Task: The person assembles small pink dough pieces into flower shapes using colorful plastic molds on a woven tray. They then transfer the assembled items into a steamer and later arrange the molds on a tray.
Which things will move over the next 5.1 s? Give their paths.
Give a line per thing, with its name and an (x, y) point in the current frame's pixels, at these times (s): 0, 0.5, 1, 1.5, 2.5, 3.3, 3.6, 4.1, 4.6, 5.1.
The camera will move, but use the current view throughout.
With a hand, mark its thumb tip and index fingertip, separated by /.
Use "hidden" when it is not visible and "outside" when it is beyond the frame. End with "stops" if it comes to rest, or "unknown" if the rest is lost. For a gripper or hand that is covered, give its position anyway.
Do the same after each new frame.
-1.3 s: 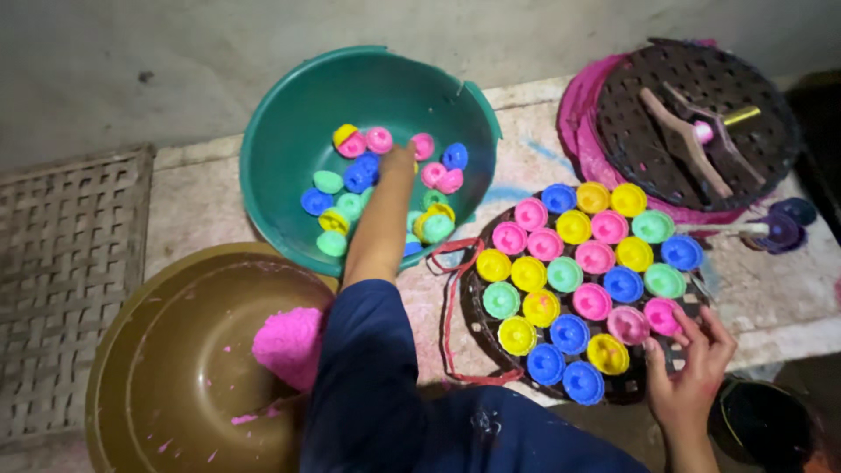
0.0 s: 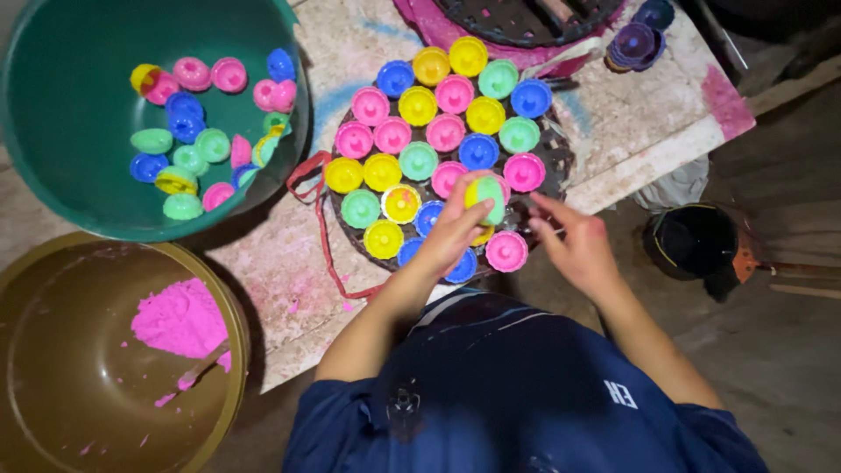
wooden dough press: (549, 11) (549, 11) (549, 11) (549, 11) (549, 11) outside (548, 64) (421, 222) (279, 378) (284, 367)
green plastic mold: (490, 198) (553, 225) (600, 157) (550, 182) stops
yellow plastic mold: (473, 196) (536, 224) (571, 219) (530, 244) stops
left hand: (491, 204)/(492, 178) (548, 257)/(534, 195) (571, 282)/(573, 212) (520, 272)/(500, 206) (531, 266)/(515, 206) (379, 263)/(333, 237) (434, 226)/(385, 188) (402, 191)/(378, 149) (320, 202)/(357, 195) (320, 209)/(349, 207)
right hand: (534, 224)/(531, 195) (564, 216)/(559, 200) (615, 153)/(620, 130) (521, 264)/(523, 209) (529, 138)/(545, 85) outside outside (592, 161)/(538, 148) (530, 202)/(539, 245) (503, 222)/(517, 231)

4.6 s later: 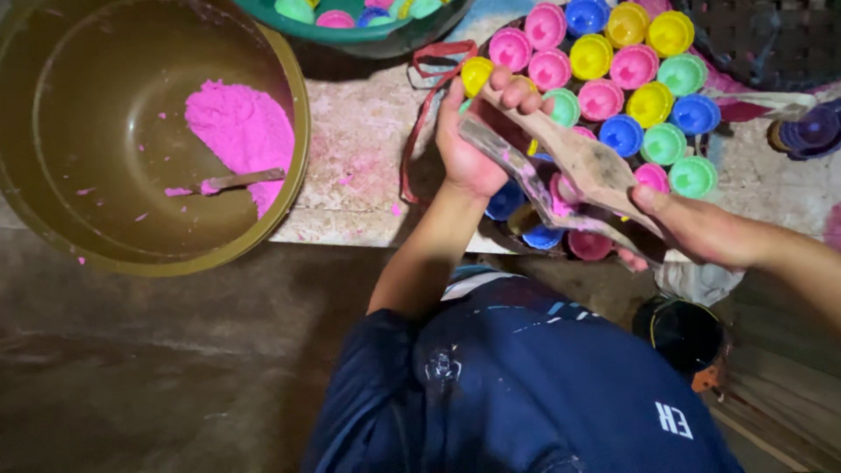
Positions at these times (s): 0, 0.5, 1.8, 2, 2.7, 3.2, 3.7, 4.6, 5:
wooden dough press: (582, 177) (562, 178) (434, 182) (449, 167) (587, 129) (653, 216) outside (133, 297) (125, 305)
wooden spatula: (234, 181) (234, 181) (234, 181) (234, 181) (234, 181) (234, 181) (234, 181) (360, 197) (348, 133)
left hand: (451, 80)/(493, 92) (442, 88)/(471, 102) (422, 67)/(454, 85) (430, 52)/(465, 71) (472, 195)/(479, 166) (531, 228)/(547, 199) (586, 367)/(597, 347) (326, 235)/(316, 222) (329, 230)/(305, 217)
right hand: (636, 192)/(608, 238) (603, 197)/(597, 215) (591, 173)/(597, 205) (601, 164)/(601, 189) (645, 159)/(596, 181) (641, 250)/(630, 210) (721, 414)/(691, 353) (402, 184)/(398, 169) (410, 133)/(413, 128)

